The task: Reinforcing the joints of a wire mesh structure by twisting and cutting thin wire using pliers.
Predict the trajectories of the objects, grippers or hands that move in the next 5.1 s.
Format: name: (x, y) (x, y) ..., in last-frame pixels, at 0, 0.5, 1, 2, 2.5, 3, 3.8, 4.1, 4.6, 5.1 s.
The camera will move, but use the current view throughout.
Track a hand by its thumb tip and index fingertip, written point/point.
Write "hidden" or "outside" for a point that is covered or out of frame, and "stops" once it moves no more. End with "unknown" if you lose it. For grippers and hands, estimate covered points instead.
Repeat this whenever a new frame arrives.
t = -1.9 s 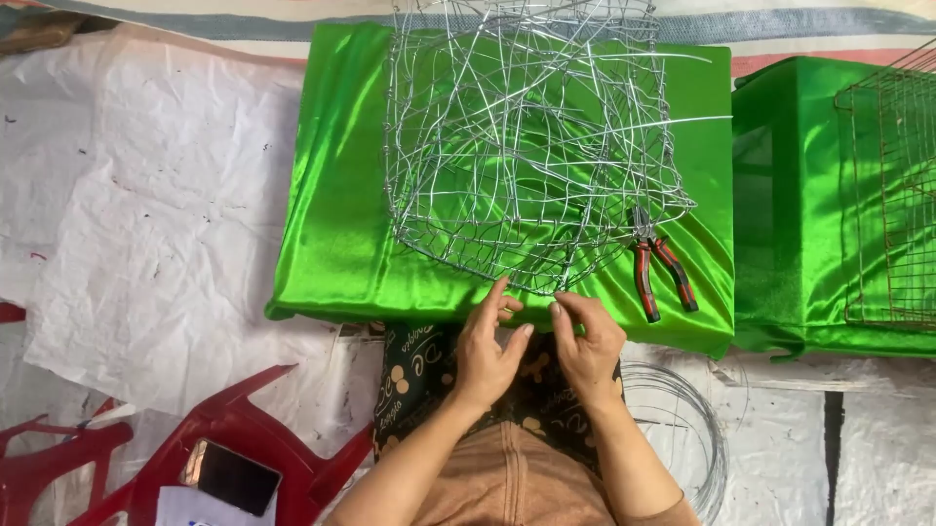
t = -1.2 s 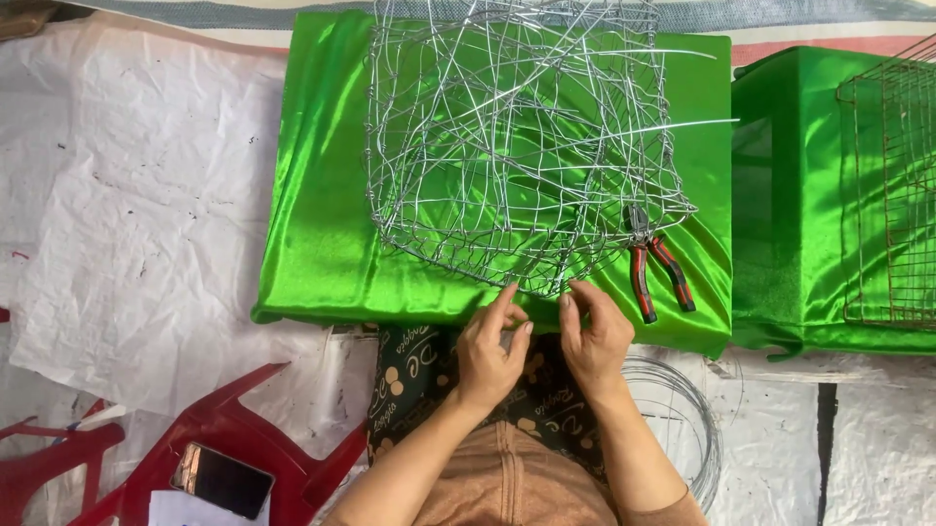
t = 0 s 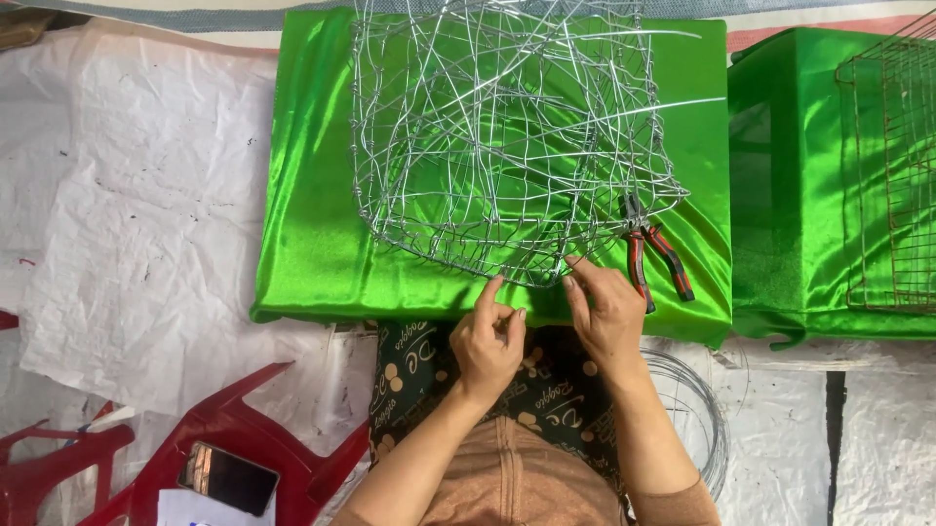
silver wire mesh cage: (507, 131) (502, 135) (509, 130) (506, 125) (489, 118) (475, 126) (475, 128) (468, 128) (475, 128) (468, 124)
left hand: (518, 306)/(501, 275) (515, 308)/(506, 270) (510, 297)/(512, 273) (505, 298)/(499, 263) (505, 293)/(494, 254) (506, 292)/(507, 280) (537, 318)/(530, 277) (541, 319)/(536, 282) (511, 313)/(505, 277) (524, 322)/(511, 276)
right hand: (566, 275)/(566, 256) (558, 273)/(556, 263) (549, 286)/(577, 254) (531, 277)/(564, 282) (586, 273)/(565, 276) (570, 276)/(559, 276) (559, 282)/(551, 276) stops

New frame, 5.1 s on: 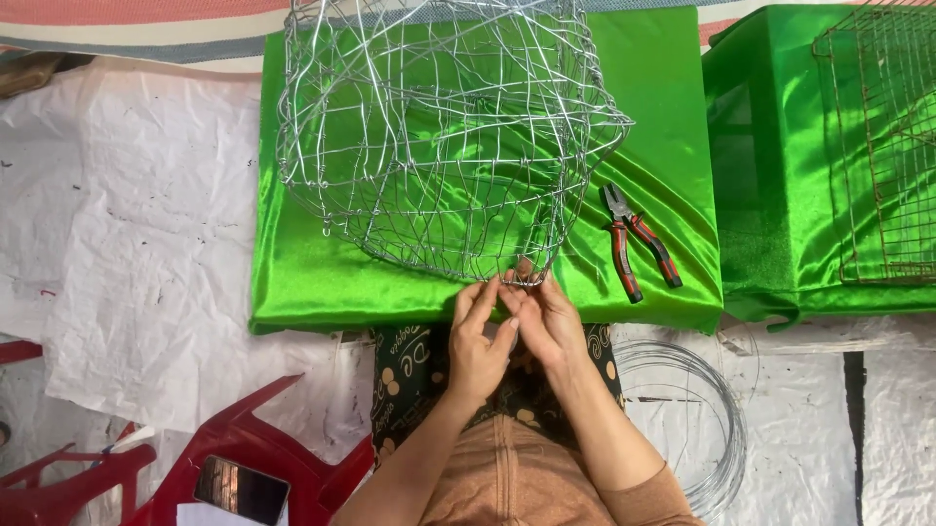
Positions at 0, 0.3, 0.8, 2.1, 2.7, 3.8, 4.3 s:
silver wire mesh cage: (446, 129) (424, 131) (427, 128) (422, 128) (414, 126) (400, 132) (455, 125)
left hand: (516, 320)/(498, 275) (521, 323)/(504, 283) (525, 320)/(513, 281) (525, 319)/(509, 281) (505, 298)/(508, 282) (510, 282)/(512, 283) (511, 285)/(511, 283)

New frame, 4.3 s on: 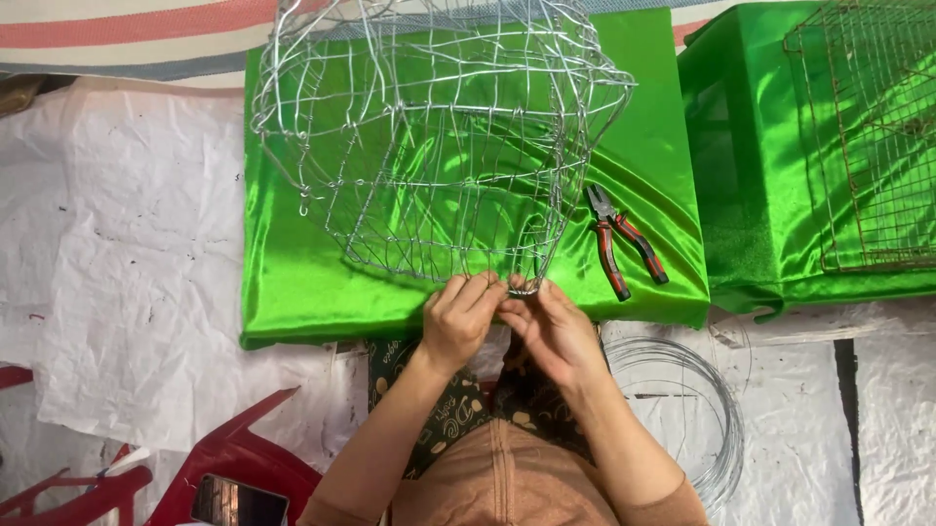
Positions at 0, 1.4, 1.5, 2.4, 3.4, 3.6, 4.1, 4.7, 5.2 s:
silver wire mesh cage: (436, 129) (432, 130) (431, 129) (435, 129) (433, 129) (428, 128) (435, 133) (425, 136) (414, 135)
red and black pliers: (616, 234) (536, 332) (536, 330) (543, 331) (541, 332) (543, 333) (547, 334) (558, 340) (551, 348)
left hand: (499, 285)/(499, 283) (518, 297)/(527, 272) (517, 297)/(528, 273) (537, 301)/(542, 276) (533, 301)/(542, 283) (532, 303)/(540, 283) (534, 304)/(542, 284) (530, 303)/(542, 278) (506, 304)/(524, 266)
right hand: (546, 280)/(535, 282) (514, 384)/(509, 340) (508, 375)/(508, 334) (519, 367)/(530, 352) (517, 371)/(539, 327) (521, 368)/(538, 327) (528, 369)/(539, 328) (531, 375)/(540, 372) (527, 400)/(532, 392)

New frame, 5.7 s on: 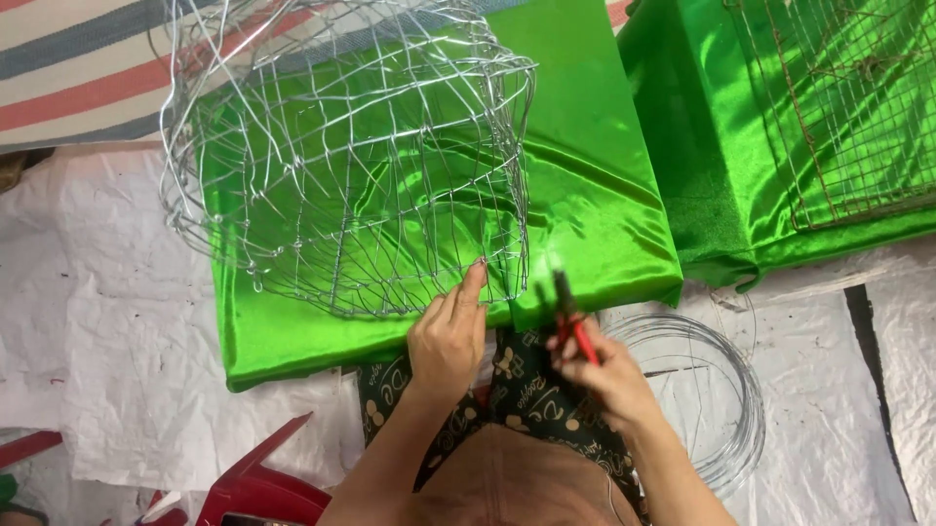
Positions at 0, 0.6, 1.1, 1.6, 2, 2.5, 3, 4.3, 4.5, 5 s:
silver wire mesh cage: (354, 158) (331, 157) (335, 165) (343, 170) (334, 173) (342, 172) (359, 172) (397, 165) (407, 168) (405, 162)
red and black pliers: (570, 320) (588, 278) (568, 241) (575, 245) stops
left hand: (478, 300)/(474, 262) (485, 295)/(479, 287) (473, 295)/(474, 304) (483, 300)/(481, 300) (480, 298)/(482, 290) (483, 308)/(488, 300) (488, 308)/(494, 304) (357, 344)/(334, 335) (351, 312)/(297, 294) (371, 309)/(320, 295)
right hand: (565, 372)/(567, 363) (588, 313)/(592, 311) (543, 287)/(551, 271) (502, 314)/(486, 309) (494, 302)/(479, 285) (499, 319)/(496, 302) (502, 311)/(494, 287) (514, 302)/(511, 282) (526, 301)/(529, 299) (490, 277)/(515, 260)

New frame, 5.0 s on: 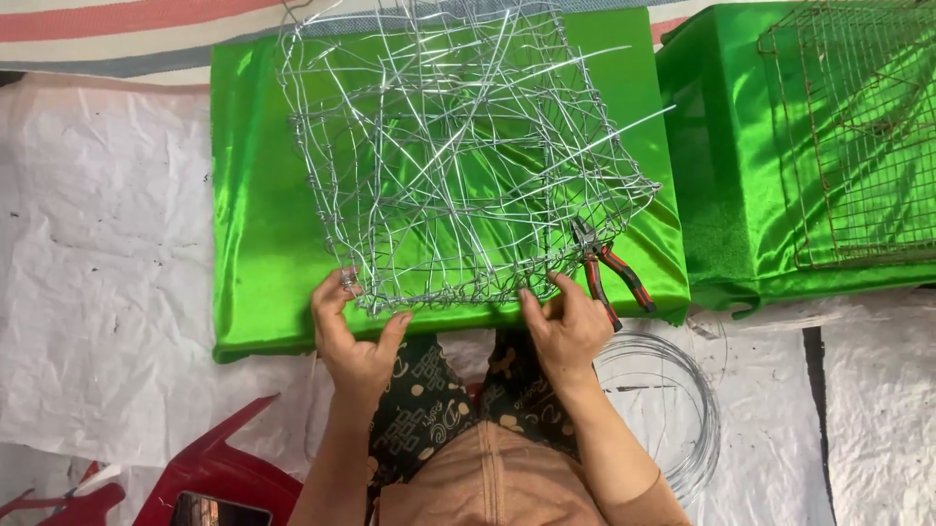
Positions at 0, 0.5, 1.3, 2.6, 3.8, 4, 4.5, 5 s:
silver wire mesh cage: (461, 161) (457, 162) (443, 161) (428, 155) (432, 154) (435, 153) (433, 155) (425, 156)
left hand: (406, 306)/(353, 285) (391, 322)/(317, 321) (512, 336)/(509, 296) (489, 282)/(479, 273) (502, 280)/(490, 272) (501, 281)/(489, 272) (512, 282)/(486, 265) (508, 282)/(477, 267)
right hand: (522, 289)/(548, 276) (534, 292)/(556, 278) (548, 277)/(568, 266) (511, 275)/(550, 244) (515, 275)/(549, 248) (514, 278)/(551, 248) (512, 278)/(549, 245) (523, 296)/(539, 284)

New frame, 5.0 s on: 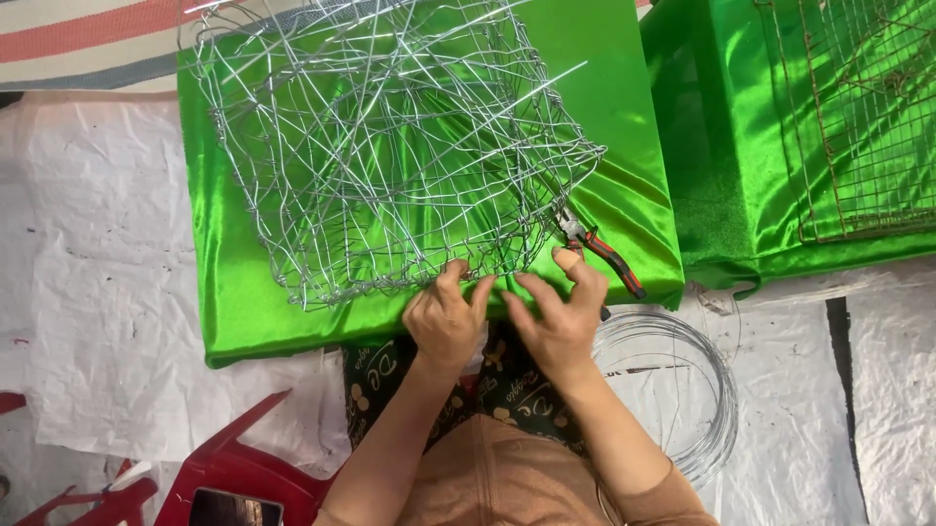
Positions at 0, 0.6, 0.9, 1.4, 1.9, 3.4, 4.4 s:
silver wire mesh cage: (395, 150) (397, 149) (395, 146) (393, 147) (397, 147) (406, 147) (414, 141)
left hand: (491, 273)/(457, 260) (479, 275)/(466, 269) (478, 275)/(465, 267) (476, 269)/(464, 265) (479, 272)/(467, 267) (494, 270)/(469, 271) (479, 269)/(475, 251)
right hand: (503, 288)/(518, 275) (497, 261)/(524, 247) (502, 258)/(505, 249) (497, 260)/(503, 253) (487, 264)/(521, 249) (509, 264)/(520, 255) (513, 242)/(515, 231)

